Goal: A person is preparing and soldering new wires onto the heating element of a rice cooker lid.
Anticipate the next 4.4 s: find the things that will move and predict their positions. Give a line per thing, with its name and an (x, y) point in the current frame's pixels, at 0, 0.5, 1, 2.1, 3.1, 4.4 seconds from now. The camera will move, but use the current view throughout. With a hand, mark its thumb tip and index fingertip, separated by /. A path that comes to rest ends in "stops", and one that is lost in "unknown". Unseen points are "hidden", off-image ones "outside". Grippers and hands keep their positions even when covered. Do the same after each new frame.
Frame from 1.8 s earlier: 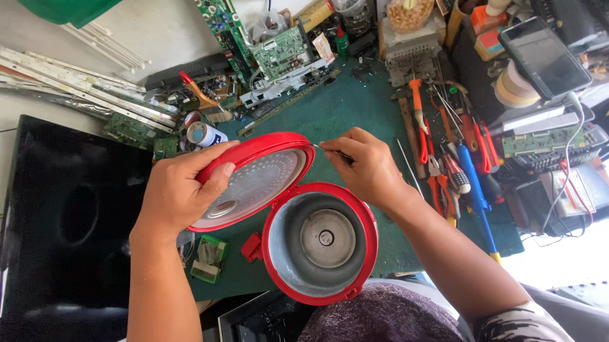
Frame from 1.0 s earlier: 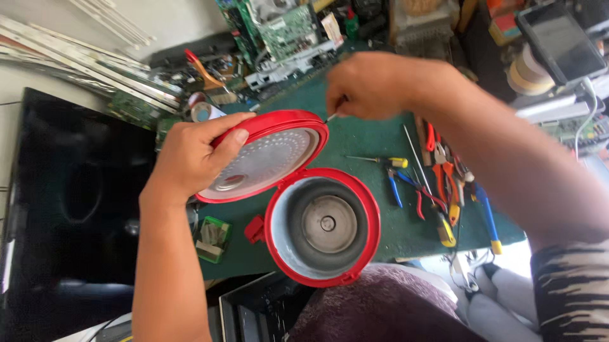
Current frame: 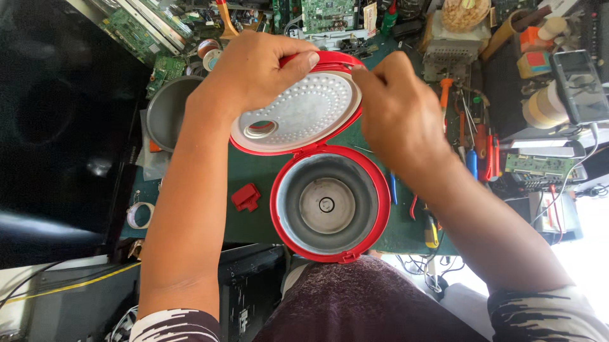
red and white rice cooker with hinged lid: (322, 181) (319, 183) (318, 187) (326, 196) (335, 179) (321, 181)
thin metal pry tool: (352, 67) (356, 70) (358, 60) (362, 144) hidden (409, 223)
long-nose pliers with red and black handles: (416, 202) (416, 202) (416, 202) hidden (415, 200) (330, 177)
left hand: (314, 57)/(301, 81) (317, 68)/(325, 75) (264, 40)/(289, 53) (285, 130)/(288, 105) (253, 99)/(255, 77) (272, 126)/(275, 96)
right hand: (370, 88)/(364, 80) (371, 58)/(364, 65) (375, 52)/(363, 56) (365, 148)/(360, 142) (419, 197)/(427, 199) (342, 161)/(344, 198)

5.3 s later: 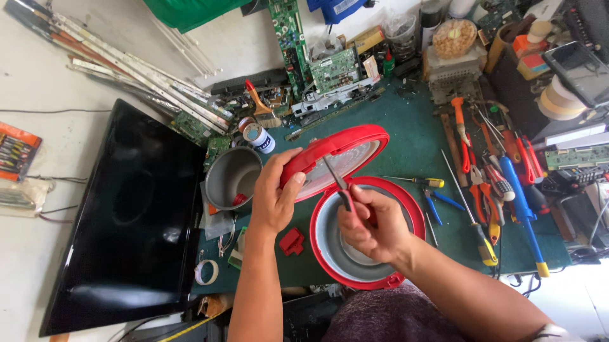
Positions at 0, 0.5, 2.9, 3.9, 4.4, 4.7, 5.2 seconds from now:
red and white rice cooker with hinged lid: (357, 199) (364, 205) (360, 184) (369, 235) (380, 255) (377, 248) (380, 254)
thin metal pry tool: (431, 229) (431, 229) hidden hidden hidden (362, 294) (301, 272)
long-nose pliers with red and black handles: (345, 194) (329, 179) hidden (482, 221) stops
left hand: (300, 174)/(301, 152) (290, 157)/(291, 139) (277, 124)/(277, 124) (252, 182)/(248, 153) (259, 244)/(240, 208) (260, 254)/(240, 219) (274, 242)/(240, 212)
right hand: (355, 186)/(366, 213) (340, 176)/(349, 202) (434, 228)/(428, 215) (408, 269)/(416, 242) (459, 232)/(460, 195) (374, 287)/(355, 273) (291, 250)/(298, 240)

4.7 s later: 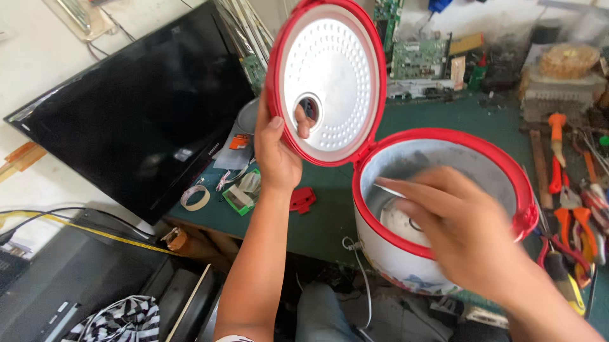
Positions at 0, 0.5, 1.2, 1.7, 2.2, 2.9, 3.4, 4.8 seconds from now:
red and white rice cooker with hinged lid: (419, 185) (421, 189) (411, 195) (437, 184) (442, 185) (440, 186) (435, 185) (434, 188)
thin metal pry tool: (390, 191) (339, 90) (342, 66) (346, 170) (344, 177) (341, 179) (335, 177) (328, 193)
left hand: (281, 121)/(277, 81) (302, 113)/(282, 69) (307, 104)/(303, 67) (288, 120)/(285, 78) (283, 121)/(281, 88) (288, 120)/(284, 85) (287, 119)/(280, 88) (283, 116)/(277, 88)
right hand: (403, 208)/(384, 182) (322, 106)/(334, 105) (297, 90)/(311, 95) (356, 182)/(353, 181) (354, 185)/(356, 191) (351, 188)/(356, 195) (344, 183)/(353, 194) (322, 191)/(328, 201)

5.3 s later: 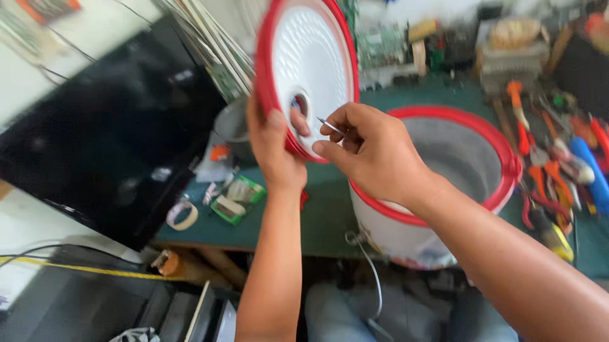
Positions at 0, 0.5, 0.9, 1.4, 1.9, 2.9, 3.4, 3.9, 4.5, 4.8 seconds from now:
red and white rice cooker with hinged lid: (419, 161) (413, 176) (412, 175) (409, 181) (402, 178) (387, 152) (390, 106) (421, 67) (442, 50) (447, 38)
thin metal pry tool: (332, 127) (345, 94) (368, 88) (486, 16) (497, 146) (469, 136) (458, 132) (437, 81) (450, 53) (458, 89)
left hand: (276, 114)/(263, 79) (305, 113)/(287, 81) (307, 110)/(287, 75) (273, 106)/(277, 72) (281, 68)/(304, 70) (281, 36)/(300, 42) outside outside outside/(425, 6) outside/(434, 7)
right hand: (320, 148)/(333, 137) (301, 100)/(310, 102) (312, 101)/(324, 101) (450, 40)/(483, 45) (467, 162)/(477, 157) (444, 150)/(444, 144) (459, 136)/(455, 142) (440, 84)/(434, 88) (454, 58)/(454, 53) (450, 93)/(458, 92)

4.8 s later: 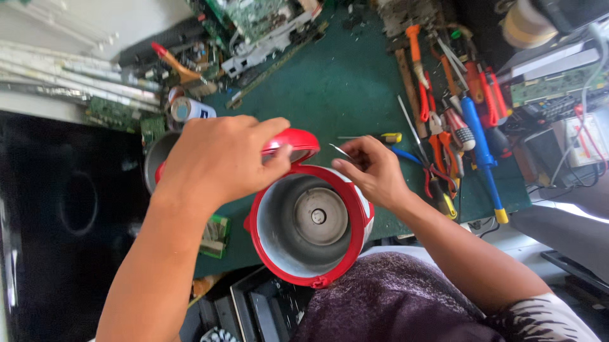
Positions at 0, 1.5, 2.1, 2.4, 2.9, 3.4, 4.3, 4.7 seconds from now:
red and white rice cooker with hinged lid: (304, 207) (326, 225) (332, 224) (339, 218) (348, 211) stops
thin metal pry tool: (341, 151) (345, 174) (346, 164) (349, 167) (345, 168) (339, 167) (323, 166) (324, 161)
left hand: (281, 150)/(282, 129) (319, 175)/(312, 159) (310, 168)/(311, 149) (308, 168)/(311, 148) (306, 167)/(313, 148) (313, 169)/(315, 148) (298, 168)/(305, 143) (295, 158)/(302, 142)
right hand: (334, 162)/(341, 152) (353, 182)/(356, 185) (355, 168)/(360, 168) (358, 176)/(357, 174) (354, 174)/(349, 171) (344, 175)/(346, 178) (330, 169)/(329, 170) (331, 161)/(327, 162)

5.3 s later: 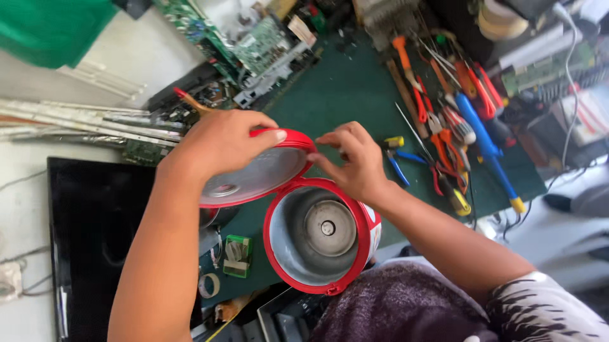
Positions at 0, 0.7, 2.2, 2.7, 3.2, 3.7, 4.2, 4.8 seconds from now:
red and white rice cooker with hinged lid: (309, 214) (284, 238) (286, 243) (268, 261) (267, 261) (258, 270) (265, 257) (253, 263)
thin metal pry tool: (328, 144) (313, 160) (291, 125) (267, 151) (239, 182) (226, 200) (189, 190) (184, 198)
left hand: (281, 138)/(278, 137) (253, 149)/(259, 142) (187, 188)/(190, 161) (183, 202)/(185, 177) (197, 209)/(191, 182) (190, 219)/(186, 193) (173, 199)/(181, 172) (174, 206)/(182, 175)
right hand: (309, 155)/(317, 141) (294, 140)/(297, 139) (276, 131)/(280, 119) (230, 173)/(215, 162) (230, 174)/(226, 176) (226, 199)/(213, 193) (209, 180)/(198, 186) (216, 199)/(212, 211)

